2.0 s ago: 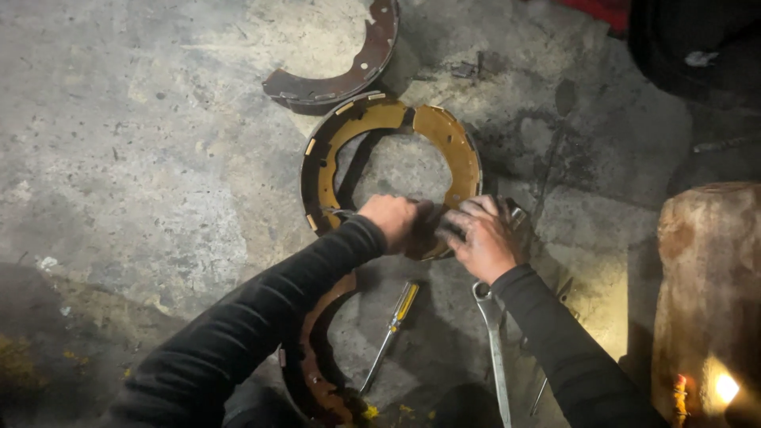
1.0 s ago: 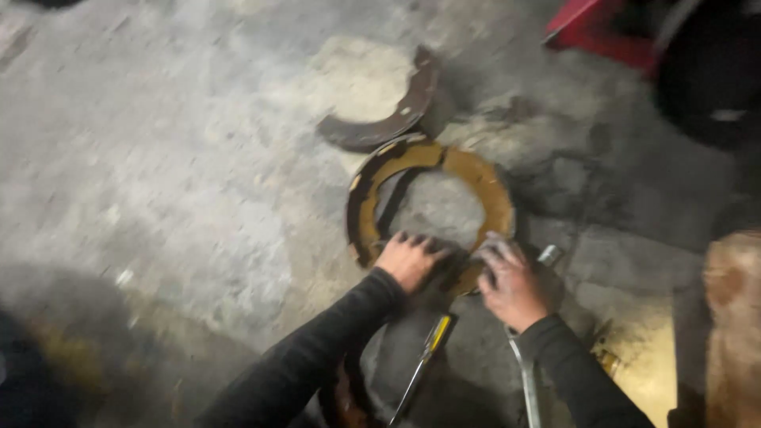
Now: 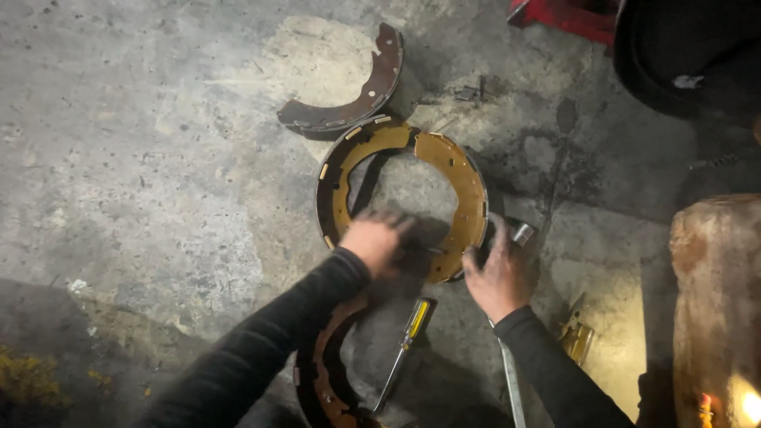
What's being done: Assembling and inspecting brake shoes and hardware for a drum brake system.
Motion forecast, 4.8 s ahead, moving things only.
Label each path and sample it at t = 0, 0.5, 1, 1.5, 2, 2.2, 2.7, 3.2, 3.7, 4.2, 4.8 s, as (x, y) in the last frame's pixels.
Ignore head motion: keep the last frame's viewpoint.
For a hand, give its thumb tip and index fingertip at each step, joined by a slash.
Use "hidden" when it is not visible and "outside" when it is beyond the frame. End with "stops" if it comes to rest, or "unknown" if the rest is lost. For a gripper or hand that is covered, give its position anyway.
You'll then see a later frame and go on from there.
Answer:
yellow brake shoe with small adjuster lever: (468, 196) (465, 198) (470, 199) (469, 202) (463, 208) (466, 209) (471, 214) (474, 220) (481, 236) (478, 271) (477, 303)
metal brake adjuster strut with coil spring: (400, 245) (402, 243) (398, 246) (399, 251) (395, 254) (400, 255) (401, 260) (410, 272) (442, 283) (447, 287) (438, 348)
left hand: (395, 258)/(404, 224) (411, 261)/(407, 246) (375, 259)/(368, 249) (376, 272)/(369, 254) (376, 270)/(373, 253) (380, 270)/(377, 254) (396, 294)/(391, 269) (410, 302)/(415, 262) (448, 292)/(444, 288) (454, 293)/(461, 303) (413, 383)/(407, 372)
right hand: (468, 254)/(492, 215) (462, 259)/(495, 212) (451, 265)/(453, 241) (449, 266)/(440, 252) (473, 258)/(487, 230) (462, 270)/(487, 254) (472, 269)/(492, 254) (475, 273)/(495, 259) (504, 278)/(507, 274) (522, 268)/(533, 282) (479, 344)/(501, 295)

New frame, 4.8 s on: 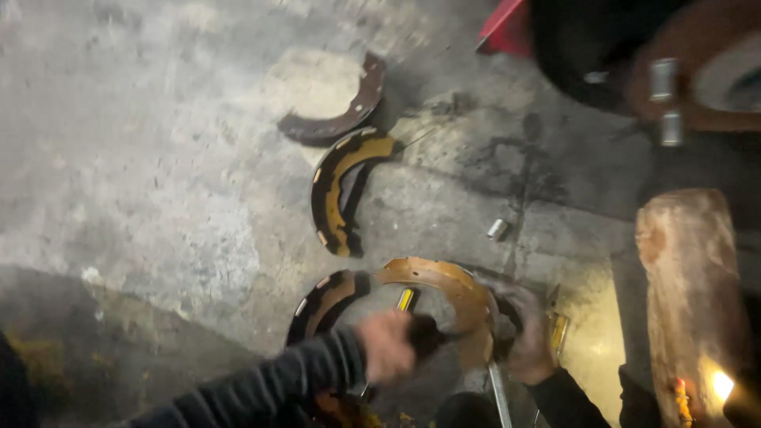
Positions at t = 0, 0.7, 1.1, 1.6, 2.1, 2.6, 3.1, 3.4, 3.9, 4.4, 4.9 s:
yellow brake shoe with small adjuster lever: (467, 295) (434, 291) (433, 283) (435, 285) (434, 283) (435, 292) (433, 287) (433, 286) (444, 285) (451, 296) (466, 296)
metal brake adjuster strut with coil spring: (428, 336) (434, 364) (435, 348) (437, 343) (441, 336) (439, 342) (456, 361) (429, 355) (418, 353) (402, 319) (419, 314)
left hand: (404, 371)/(398, 360) (427, 385)/(417, 392) (439, 357)/(464, 350) (445, 354)/(448, 333) (442, 361)/(451, 352) (445, 358)/(462, 344) (462, 366)/(469, 375) (437, 344)/(454, 363) (410, 318)/(421, 332) (370, 294)/(409, 322) (404, 296)/(431, 314)
right hand: (469, 334)/(492, 287) (456, 353)/(463, 309) (458, 345)/(463, 312) (462, 350)/(466, 315) (480, 358)/(462, 320) (480, 353)/(454, 325) (457, 369)/(457, 329) (464, 361)/(461, 325) (465, 355)/(473, 318) (469, 353)/(484, 329) (459, 364)/(482, 334)

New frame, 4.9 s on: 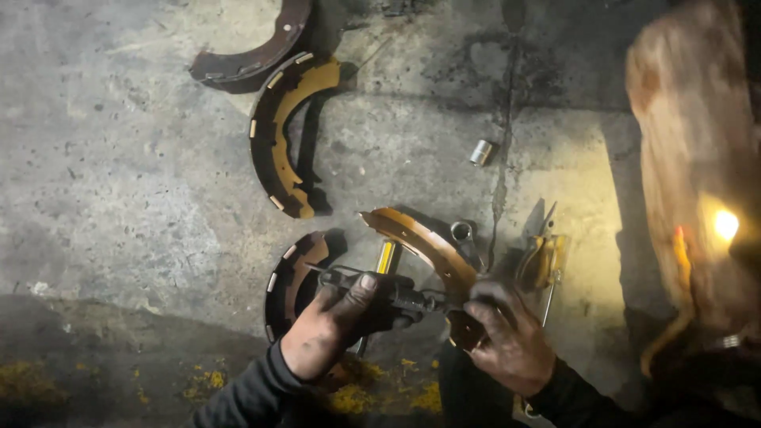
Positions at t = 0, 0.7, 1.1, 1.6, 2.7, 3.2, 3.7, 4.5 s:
yellow brake shoe with small adjuster lever: (447, 259) (436, 263) (453, 227) (446, 212) (449, 230) (473, 288) (520, 345) (522, 352)
metal brake adjuster strut with coil spring: (390, 292) (381, 285) (373, 211) (399, 198) (345, 185) (338, 260) (352, 302) (346, 315)
left hand: (368, 277)/(406, 288) (358, 265)/(398, 269) (369, 210)/(383, 181) (411, 200)/(415, 191) (328, 175)/(356, 173) (306, 251)/(357, 246) (332, 286)/(393, 275) (324, 292)/(382, 277)
right hand: (449, 331)/(469, 299) (446, 338)/(462, 299) (478, 185)/(448, 167) (485, 156)/(468, 167) (474, 200)/(488, 148) (512, 226)/(497, 175) (562, 232)/(481, 222) (548, 293)/(497, 223)

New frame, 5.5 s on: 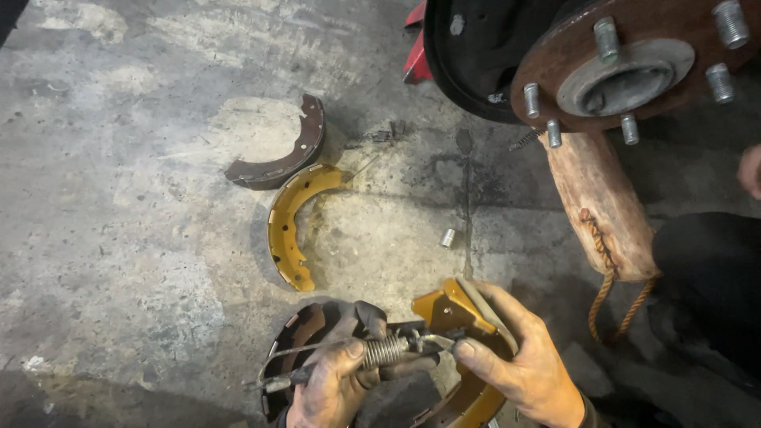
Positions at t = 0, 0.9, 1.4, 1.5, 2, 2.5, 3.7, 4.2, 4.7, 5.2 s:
yellow brake shoe with small adjuster lever: (478, 374) (472, 367) (486, 374) (484, 373) (468, 379) (471, 375) (433, 347) stops
metal brake adjuster strut with coil spring: (366, 355) (395, 399) (411, 423) (408, 421) (387, 391) (403, 350) (365, 291) (365, 289) stops
right hand: (459, 347)/(457, 292) (480, 364)/(467, 293) (494, 406)/(472, 310) (490, 404)/(473, 313) (474, 393)/(457, 303) (445, 354)/(442, 298) (420, 310)/(442, 271) (415, 310)/(439, 265) stops

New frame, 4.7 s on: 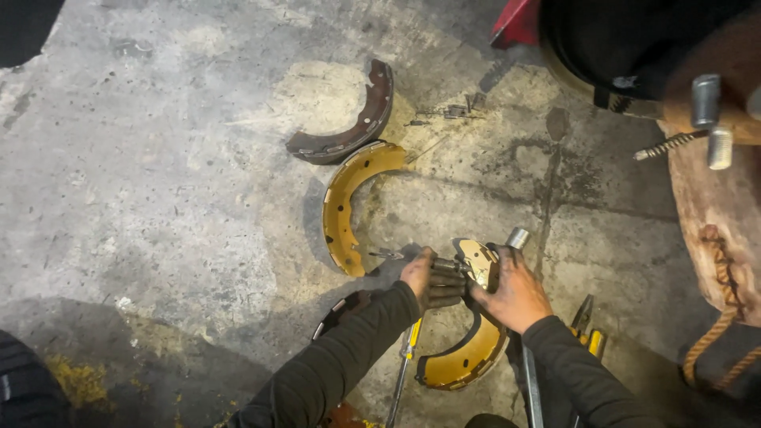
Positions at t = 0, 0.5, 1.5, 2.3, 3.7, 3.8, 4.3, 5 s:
yellow brake shoe with small adjuster lever: (486, 331) (485, 330) (487, 336) (490, 336) (498, 336) stops
yellow brake shoe with long parking brake lever: (338, 197) (338, 197) (338, 197) (338, 197) (360, 195) (362, 205) (319, 250) (347, 266)
metal brake adjuster strut with coil spring: (423, 262) (424, 259) (420, 262) (423, 262) (437, 260) stops
left hand: (427, 247)/(456, 272) (426, 246)/(454, 274) (427, 256)/(446, 277) (398, 256)/(401, 254) (322, 253)/(345, 248) (345, 250)/(349, 236) (337, 187)/(346, 199) (389, 235)/(387, 223)
right hand: (474, 288)/(505, 244) (469, 287)/(500, 241) (460, 289)/(457, 258) (457, 287)/(461, 253) (454, 280)/(446, 255) stops

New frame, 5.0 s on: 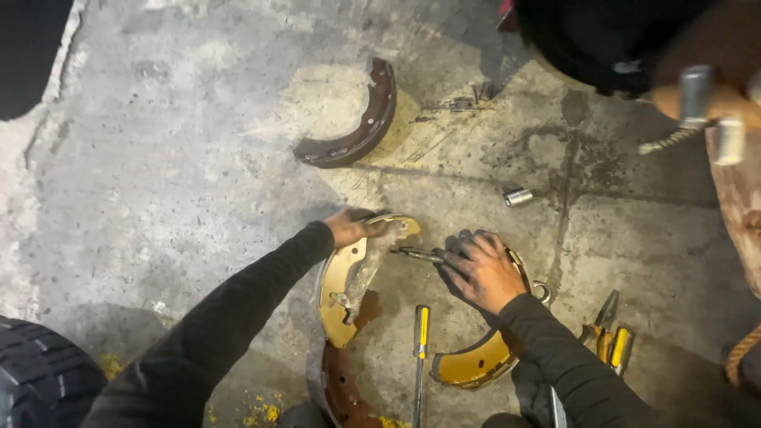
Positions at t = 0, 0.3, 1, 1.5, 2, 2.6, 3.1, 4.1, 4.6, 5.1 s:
yellow brake shoe with small adjuster lever: (507, 331) (508, 336) (506, 328) (507, 320) (505, 313) (508, 321) (513, 321) (555, 318) (552, 242) (530, 247)
yellow brake shoe with long parking brake lever: (339, 271) (357, 285) (365, 289) (379, 280) (377, 274) (379, 279) (381, 276) (418, 261) (385, 224) (377, 225)
metal brake adjuster strut with coil spring: (440, 258) (447, 264) (450, 259) (459, 251) (458, 245) (457, 251) (463, 249) (504, 289) (475, 261) (451, 287)
left hand: (386, 235)/(386, 222) (386, 239)/(379, 232) (390, 242)/(387, 246) (402, 244)/(413, 233) (416, 229)/(404, 233) (421, 247)/(413, 228) (423, 240)/(417, 224) (434, 281)/(432, 236) (395, 266)/(398, 237) (373, 295)/(383, 275)
right hand: (453, 274)/(443, 251) (453, 275)/(446, 252) (453, 273)/(445, 249) (461, 263)/(459, 244) (461, 259)/(459, 239) (475, 269)/(468, 236) (537, 272)/(545, 260) (603, 323)/(596, 273) (554, 309)/(569, 252) (514, 335)/(523, 313)

